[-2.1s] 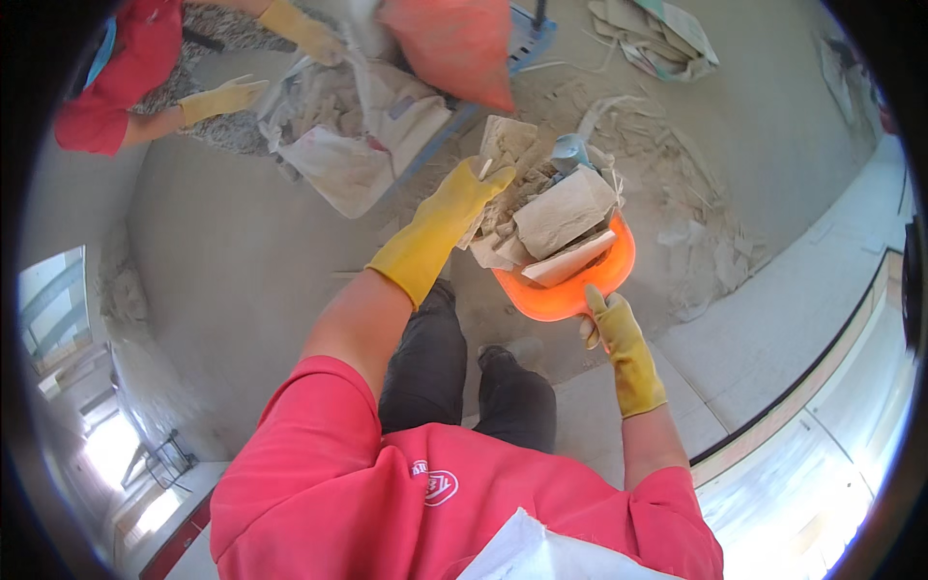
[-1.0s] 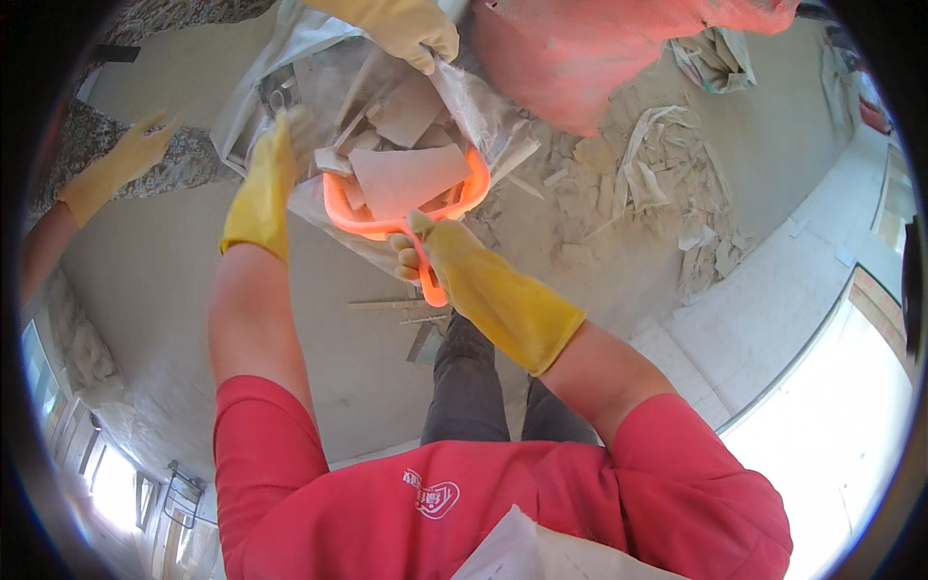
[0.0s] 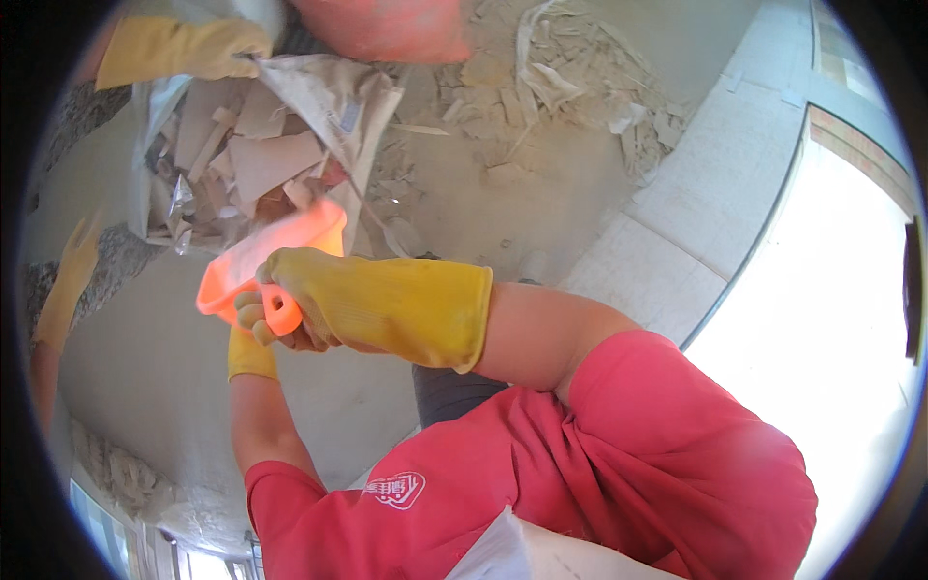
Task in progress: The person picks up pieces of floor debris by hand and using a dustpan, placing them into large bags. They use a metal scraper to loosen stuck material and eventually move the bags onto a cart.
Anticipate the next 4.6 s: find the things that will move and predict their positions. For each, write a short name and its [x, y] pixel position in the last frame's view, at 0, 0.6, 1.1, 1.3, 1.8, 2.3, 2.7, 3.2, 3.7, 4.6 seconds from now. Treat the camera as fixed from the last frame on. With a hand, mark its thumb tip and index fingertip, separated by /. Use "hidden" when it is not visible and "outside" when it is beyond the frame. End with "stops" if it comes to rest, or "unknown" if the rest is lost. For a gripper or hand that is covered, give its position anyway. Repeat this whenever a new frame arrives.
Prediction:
orange plastic dustpan: [273, 258] [478, 187] [540, 137] [576, 120] [556, 119] stops
open white woven sack: [261, 152] [308, 124] stops
left hand: [270, 273]/[259, 261] [319, 227]/[312, 209] [586, 152]/[583, 146] [613, 106]/[610, 96] [602, 73]/[603, 61] [599, 60]/[598, 50] [596, 57]/[593, 49] [586, 62]/[582, 50] [588, 70]/[577, 57] [590, 78]/[581, 67]
right hand: [262, 269]/[258, 288] [525, 220]/[521, 230] [617, 140]/[618, 152] [641, 131]/[642, 137] [631, 59]/[633, 51] [635, 54]/[638, 50] [635, 58]/[638, 58] [621, 74]/[623, 60] [617, 73]/[624, 75] [615, 88]/[618, 91]

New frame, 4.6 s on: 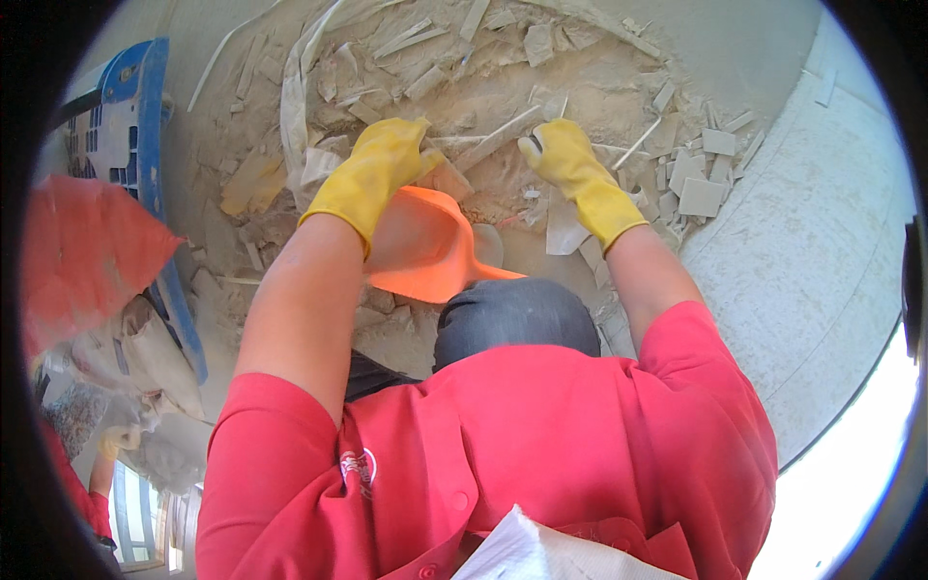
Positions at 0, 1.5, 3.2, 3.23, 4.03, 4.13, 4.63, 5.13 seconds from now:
long beige tile plank: [478, 142] [515, 145] [378, 135] [381, 134] [426, 116] [424, 117] [434, 122] [432, 118]
square tile piece with mortar: hidden hidden [210, 222] [211, 218] [335, 138] [328, 141] [364, 127] [363, 135]
left hand: [433, 153]/[421, 129] [379, 122]/[362, 96] [192, 234]/[187, 220] [193, 227]/[191, 211] [272, 162]/[245, 167] [275, 155]/[254, 163] [299, 158]/[291, 147] [281, 167]/[279, 161]
right hand: [521, 149]/[539, 148] [676, 195]/[683, 193] [366, 110]/[363, 82] [373, 108]/[370, 78] [593, 102]/[616, 92] [587, 104]/[604, 93] [409, 120]/[433, 97] [421, 93]/[420, 68]

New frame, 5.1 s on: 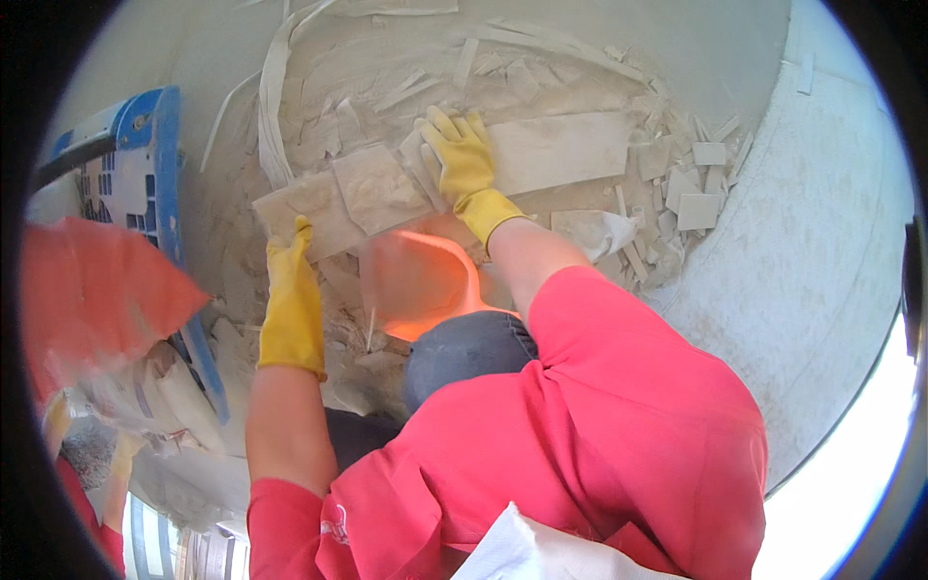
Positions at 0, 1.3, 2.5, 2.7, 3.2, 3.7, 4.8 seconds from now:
long beige tile plank: [442, 171] [313, 208] [207, 486] [173, 477] [140, 441] [135, 437] hidden
square tile piece with mortar: [378, 188] [350, 186] hidden hidden hidden hidden hidden
small narrow tile piece: [425, 167] [405, 190] [233, 483] hidden hidden hidden hidden
broken half of beige tile plank: hidden [446, 176] [191, 455] [167, 456] [146, 420] [146, 414] hidden
open white woven sack: [145, 399] [145, 399] [145, 399] [145, 399] [145, 399] [169, 410] [156, 387]
left hand: [304, 219]/[301, 213] [274, 230]/[266, 220] [188, 463]/[179, 450] [150, 471]/[145, 457] [142, 437]/[145, 421] [143, 417]/[130, 418] [237, 376]/[231, 355]
right hand: [430, 148]/[428, 124] [419, 127]/[434, 110] [196, 500]/[193, 463] [174, 494]/[175, 469] [146, 436]/[147, 421] [163, 419]/[159, 404] [459, 319]/[479, 289]

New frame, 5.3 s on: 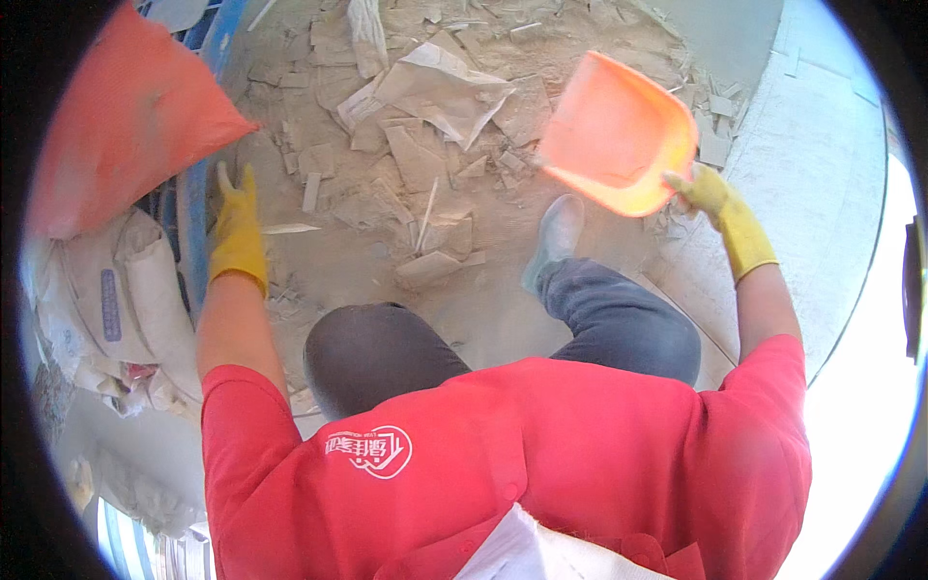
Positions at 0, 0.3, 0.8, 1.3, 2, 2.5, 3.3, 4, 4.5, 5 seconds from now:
orange plastic dustpan: [616, 133] [651, 122] [609, 113] [607, 147] [468, 145] [489, 158] [575, 180] [157, 514] [62, 390] [45, 386]
large crumpled paper sheet: [432, 94] [432, 94] [432, 94] [432, 94] [369, 103] [425, 91] [467, 83] hidden [45, 384] [46, 353]
bunch of tile shards and dust: [420, 167] [420, 167] [420, 167] [420, 167] [416, 161] [473, 158] [543, 148] [105, 515] [57, 386] hidden
left hand: [253, 169]/[221, 164] [258, 175]/[239, 168] [299, 165]/[270, 168] [312, 160]/[278, 146] [366, 144]/[330, 138] [453, 144]/[433, 142] [576, 228]/[476, 166] unknown
right hand: [661, 175]/[671, 188] [691, 147]/[705, 161] [663, 138]/[678, 148] [646, 168]/[658, 177] [515, 142]/[541, 152] [533, 162]/[558, 170] [630, 243]/[645, 259] unknown

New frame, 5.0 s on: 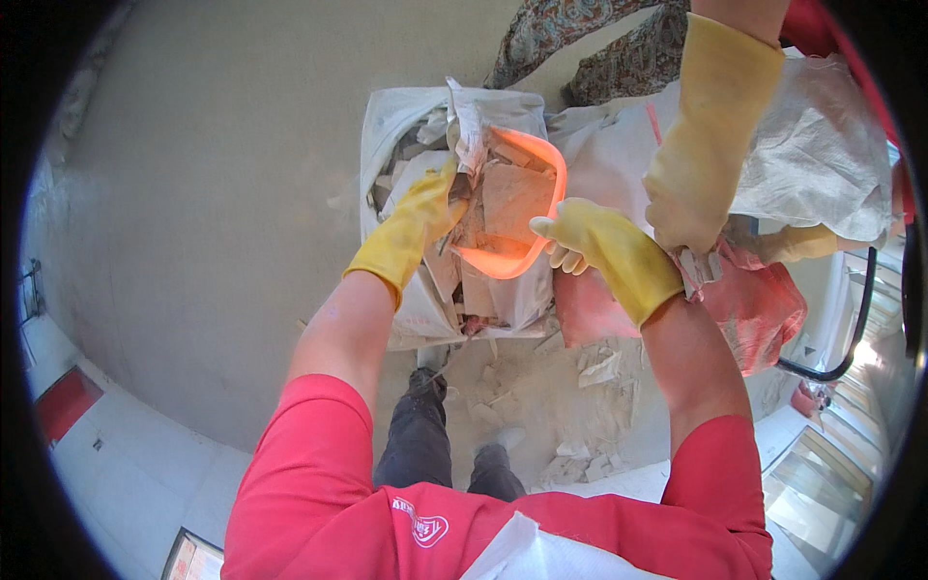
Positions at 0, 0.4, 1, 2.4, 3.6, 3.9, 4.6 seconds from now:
orange plastic dustpan: [508, 203] [502, 184] [498, 194] [500, 247] [464, 271] [464, 269] [573, 362]
bunch of tile shards and dust: [508, 200] [506, 185] [506, 194] [492, 216] [424, 242] [443, 184] [443, 184]
open white woven sack: [450, 210] [450, 210] [450, 210] [452, 253] [442, 252] [454, 227] [469, 209]
left hand: [466, 208]/[453, 162] [445, 183]/[431, 140] [463, 158]/[459, 138] [410, 280]/[391, 278] [399, 275]/[396, 284] [400, 276]/[395, 282] [404, 312]/[400, 324]
right hand: [539, 226]/[556, 244] [534, 207]/[549, 229] [531, 208]/[544, 229] [528, 272]/[547, 290] [504, 318]/[521, 322] [499, 328]/[505, 318] [542, 402]/[540, 409]

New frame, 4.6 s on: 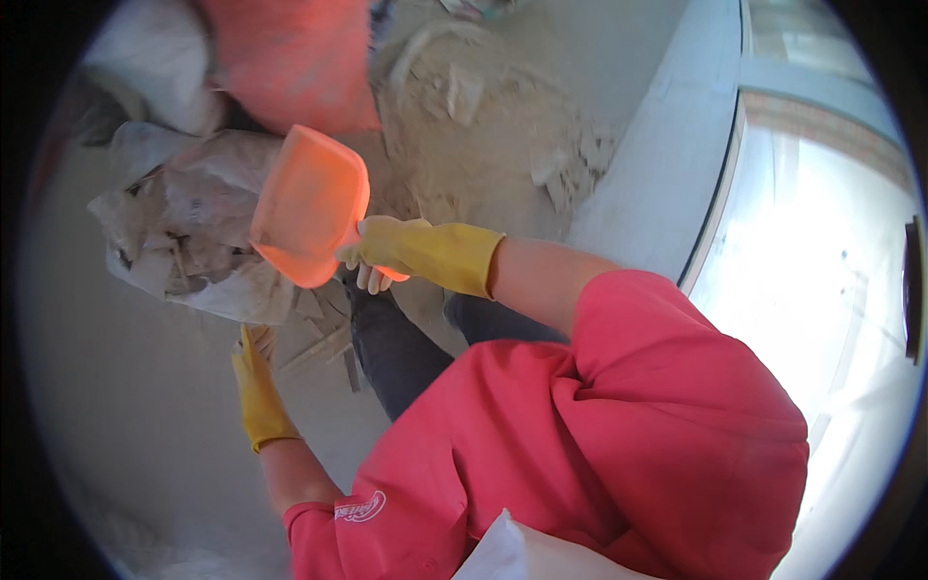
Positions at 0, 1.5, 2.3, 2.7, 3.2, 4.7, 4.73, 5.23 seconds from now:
orange plastic dustpan: [309, 204] [648, 145] [657, 130] [638, 118] [644, 140] [576, 195] [579, 188] [598, 142]
bunch of flat tile offcuts: [573, 167] [573, 167] [573, 167] [573, 167] [573, 167] [573, 167] [568, 154] [577, 145]
left hand: [248, 330]/[259, 336] [509, 247]/[510, 258] [579, 218]/[574, 227] [588, 205]/[580, 216] [592, 179]/[579, 187] [608, 121]/[609, 114] [608, 122]/[610, 115] [607, 133]/[607, 130]
right hand: [338, 264]/[349, 268] [639, 169]/[639, 170] [653, 122]/[651, 122] [630, 122]/[627, 122] [645, 156]/[642, 159] [587, 207]/[578, 211] [590, 201]/[581, 204] [604, 146]/[595, 146]

